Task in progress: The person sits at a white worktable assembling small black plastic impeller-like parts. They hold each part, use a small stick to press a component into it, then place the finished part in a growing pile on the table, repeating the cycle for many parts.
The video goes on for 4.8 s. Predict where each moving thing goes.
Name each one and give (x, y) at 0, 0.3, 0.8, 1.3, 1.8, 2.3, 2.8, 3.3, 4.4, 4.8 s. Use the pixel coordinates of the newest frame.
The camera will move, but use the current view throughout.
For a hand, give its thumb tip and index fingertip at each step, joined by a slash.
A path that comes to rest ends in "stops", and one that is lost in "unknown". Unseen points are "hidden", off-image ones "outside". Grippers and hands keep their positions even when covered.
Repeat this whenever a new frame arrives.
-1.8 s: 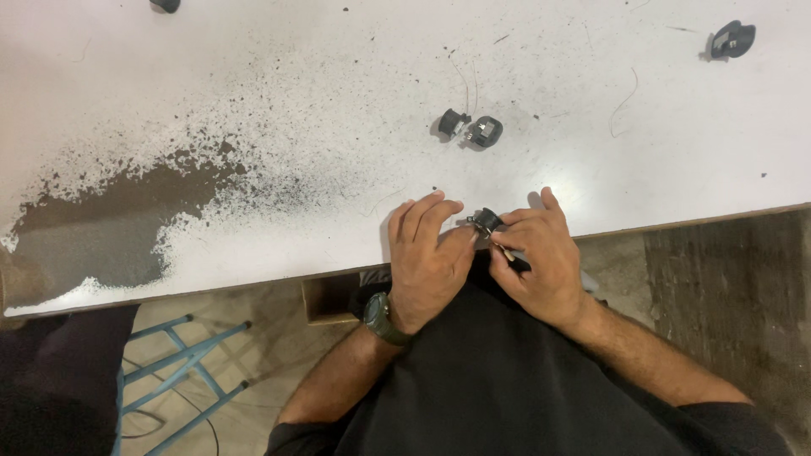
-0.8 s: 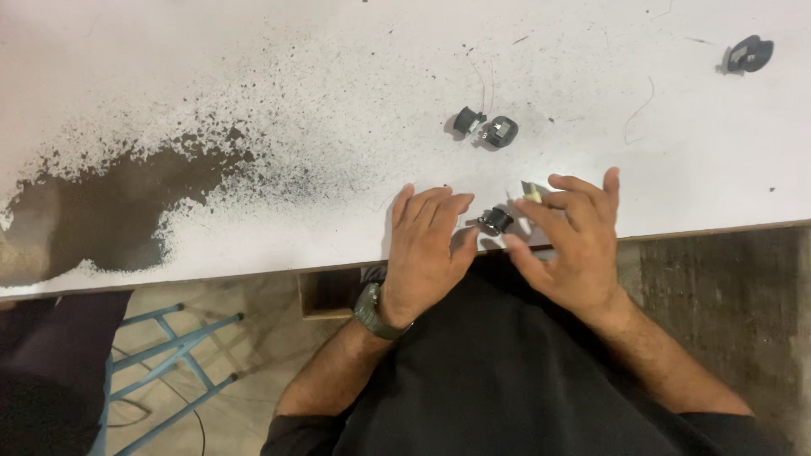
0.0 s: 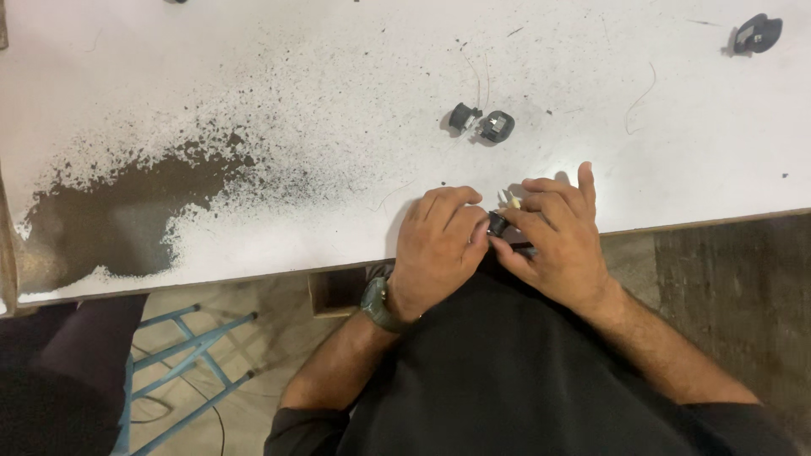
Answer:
small blade tool with taped handle: (513, 200) (520, 195) (518, 259) (607, 171) (523, 182) (530, 195) (533, 243) (524, 232) (514, 228) (515, 231)
small black coil bobbin: (495, 224) (493, 222) (498, 228) (620, 98) (693, 1) stops
small black coil bobbin: (497, 125) (497, 125) (497, 125) (495, 124) (507, 207) (507, 211) (507, 211) (508, 210) (504, 207) (499, 204)
small black coil bobbin: (463, 117) (463, 117) (463, 117) (467, 81) (468, 48) stops
left hand: (483, 227)/(480, 214) (472, 230)/(467, 224) (482, 241)/(474, 237) (514, 132)/(469, 135) (506, 224)/(501, 204) (482, 257)/(478, 234) (501, 237)/(494, 219) (487, 234)/(479, 226) (495, 223)/(494, 215) (488, 221)/(484, 213)
right hand: (496, 240)/(504, 213) (500, 242)/(511, 213) (503, 253)/(510, 245) (609, 179)/(620, 167) (508, 230)/(513, 196) (502, 228)/(523, 203) (526, 241)/(533, 231) (519, 236)/(529, 234) (509, 235)/(519, 232) (509, 235)/(519, 235)

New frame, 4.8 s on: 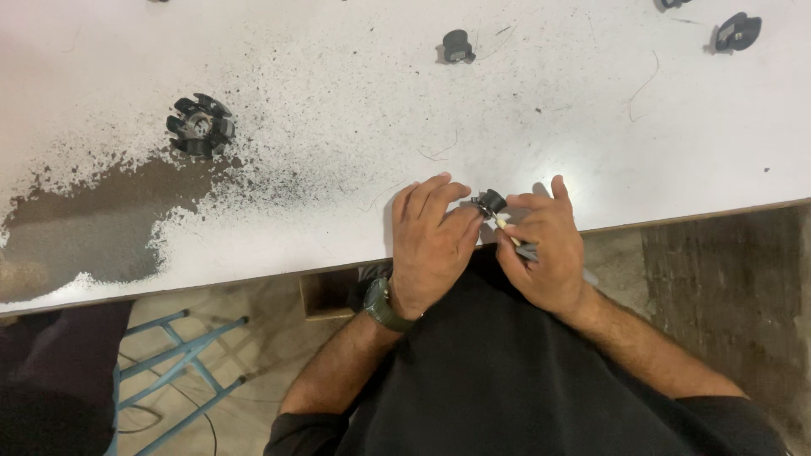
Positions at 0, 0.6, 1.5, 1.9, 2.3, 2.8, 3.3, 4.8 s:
small blade tool with taped handle: (507, 229) (497, 220) (509, 182) (507, 190) (505, 194) (507, 248) (506, 236) (522, 184)
small black coil bobbin: (490, 203) (489, 204) (491, 202) (490, 213) (488, 216) (489, 219) (494, 210) hidden
small black coil bobbin: (457, 47) (457, 47) (457, 47) (457, 47) (457, 47) (457, 47) (457, 47) (501, 206)
left hand: (479, 220)/(476, 211) (476, 222)/(477, 212) (471, 219)/(467, 196) (463, 223)/(461, 213) (471, 215)/(463, 207) (475, 234)/(465, 230) (476, 231)/(471, 224) (483, 220)/(486, 208)
right hand: (501, 233)/(511, 232) (501, 228)/(505, 228) (490, 221)/(500, 191) (487, 229)/(498, 203) (488, 235)/(496, 207) (496, 245)/(502, 235) (506, 225)/(507, 216) (498, 224)/(506, 192)

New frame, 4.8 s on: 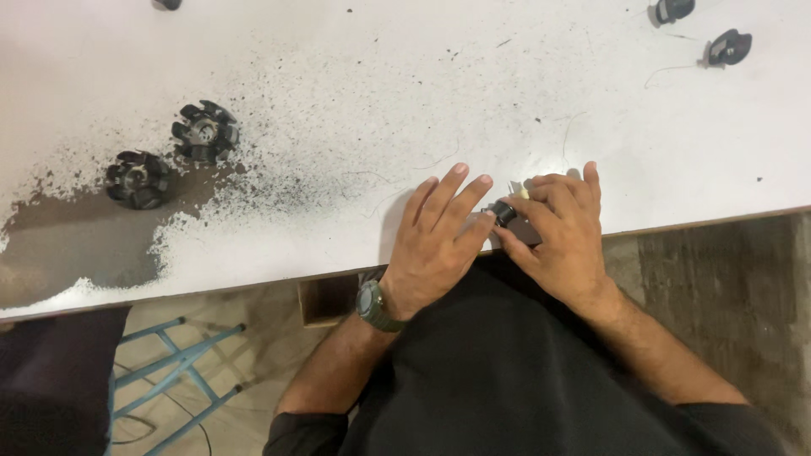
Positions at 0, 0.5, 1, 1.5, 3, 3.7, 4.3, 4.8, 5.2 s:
small blade tool with taped handle: (522, 191) (521, 250) (518, 252) (516, 264) (503, 198) (507, 201) (516, 257) (518, 257) (532, 254)
small black coil bobbin: (502, 213) (495, 217) (494, 214) (490, 215) (485, 219) (484, 222) (493, 226) (494, 227) (513, 218)
left hand: (484, 226)/(487, 215) (480, 233)/(478, 226) (489, 230)/(487, 229) (479, 233)/(477, 224) (473, 227)/(472, 219) (465, 231)/(458, 225) (479, 236)/(470, 232) (481, 238)/(472, 234) (498, 237)/(491, 230)
right hand: (499, 231)/(506, 199) (507, 245)/(513, 235) (501, 241)/(508, 234) (499, 250)/(502, 246) (486, 239)/(495, 211) (489, 241)/(498, 211) (499, 246)/(506, 237) (502, 248)/(507, 237) (518, 239)/(515, 232)

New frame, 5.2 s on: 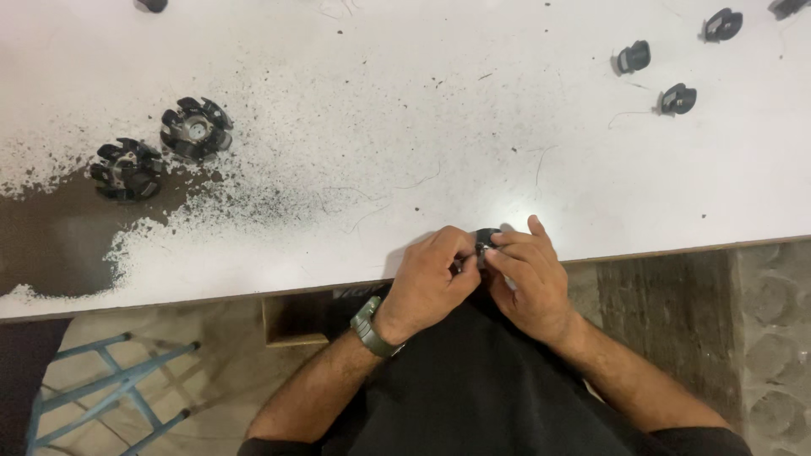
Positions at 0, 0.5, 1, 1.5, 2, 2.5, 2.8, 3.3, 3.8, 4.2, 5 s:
small blade tool with taped handle: (504, 276) (455, 300) (404, 324) (351, 349) (455, 250) (483, 229) (473, 232) (471, 251) (470, 251) (471, 246) (479, 233)
black multi-pole stator with metal hub: (196, 128) (196, 128) (196, 128) (196, 128) (380, 191) (440, 236) (431, 235) (440, 237) stops
left hand: (473, 258)/(467, 252) (485, 265)/(484, 253) (268, 280)/(262, 265) (245, 112)/(150, 61) (402, 229)/(374, 136) (453, 246)/(430, 226) (419, 225)/(409, 212) (438, 248)/(435, 231) (438, 250)/(436, 239) (442, 239)/(435, 232) (434, 233)/(427, 206)
right hand: (492, 262)/(490, 254) (515, 226)/(510, 213) (626, 20)/outside (359, 355)/(361, 347) (462, 251)/(459, 240) (479, 238)/(491, 220) (469, 238)/(478, 221) (466, 255)/(469, 242) (457, 249)/(461, 233) (463, 248)/(467, 232) (468, 233)/(474, 222)

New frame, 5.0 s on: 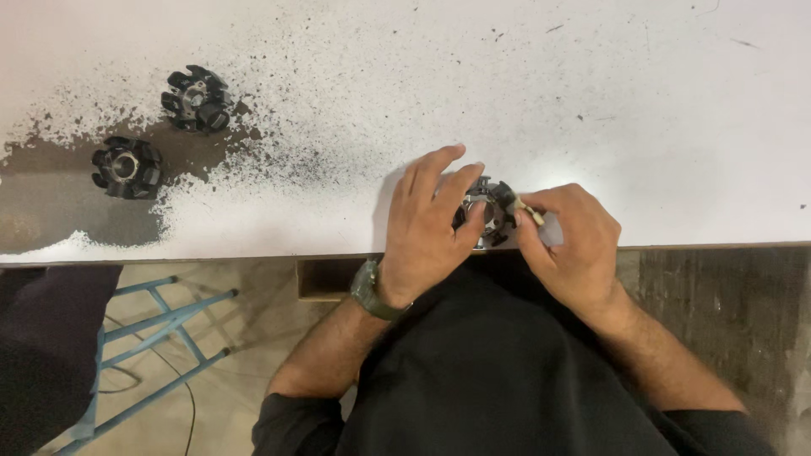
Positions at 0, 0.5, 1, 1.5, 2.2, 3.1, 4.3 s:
small blade tool with taped handle: (528, 210) (528, 209) (517, 224) (514, 220) (513, 222) (619, 170) (533, 204)
black multi-pole stator with metal hub: (483, 212) (489, 217) (488, 212) (486, 213) (488, 214) (698, 100) (698, 100)
black multi-pole stator with metal hub: (195, 99) (195, 99) (195, 99) (195, 99) (195, 99) (195, 99) (482, 207)
left hand: (479, 207)/(473, 176) (482, 214)/(485, 198) (475, 200)/(474, 189) (472, 203)/(469, 198) (472, 214)/(473, 199) (299, 146)/(203, 65) (465, 194)/(452, 167)
right hand: (516, 209)/(525, 198) (511, 203)/(517, 192) (500, 217)/(505, 206) (502, 216)/(507, 204) (500, 216)/(505, 208) (619, 178)/(633, 174) (524, 207)/(535, 191)

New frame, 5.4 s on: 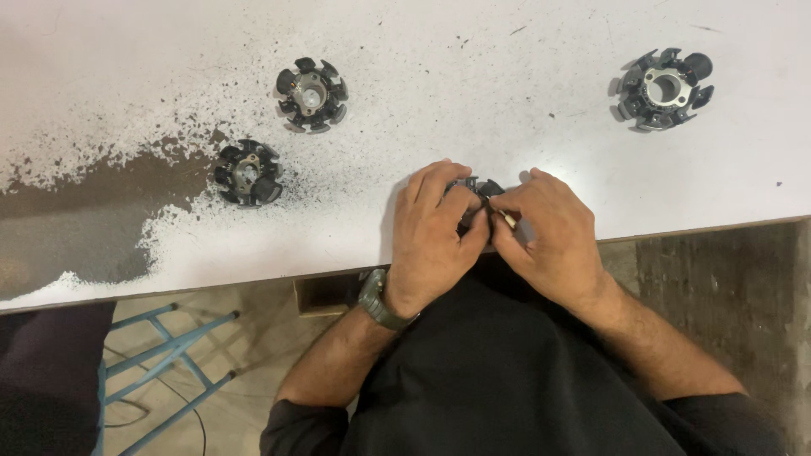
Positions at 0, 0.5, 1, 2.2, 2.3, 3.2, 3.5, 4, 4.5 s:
small blade tool with taped handle: (506, 217) (512, 220) (511, 221) (514, 223) (513, 226) (518, 209) (518, 208) (509, 229) (514, 235)
black multi-pole stator with metal hub: (471, 209) (471, 215) (469, 213) (472, 217) (472, 219) (477, 221) (489, 224) stops
left hand: (481, 217)/(474, 208) (477, 214)/(469, 205) (476, 213)/(472, 203) (478, 215)/(474, 203) (478, 215)/(474, 204) (461, 204)/(461, 190) (475, 217)/(477, 201) (464, 208)/(461, 197) (465, 216)/(462, 194)

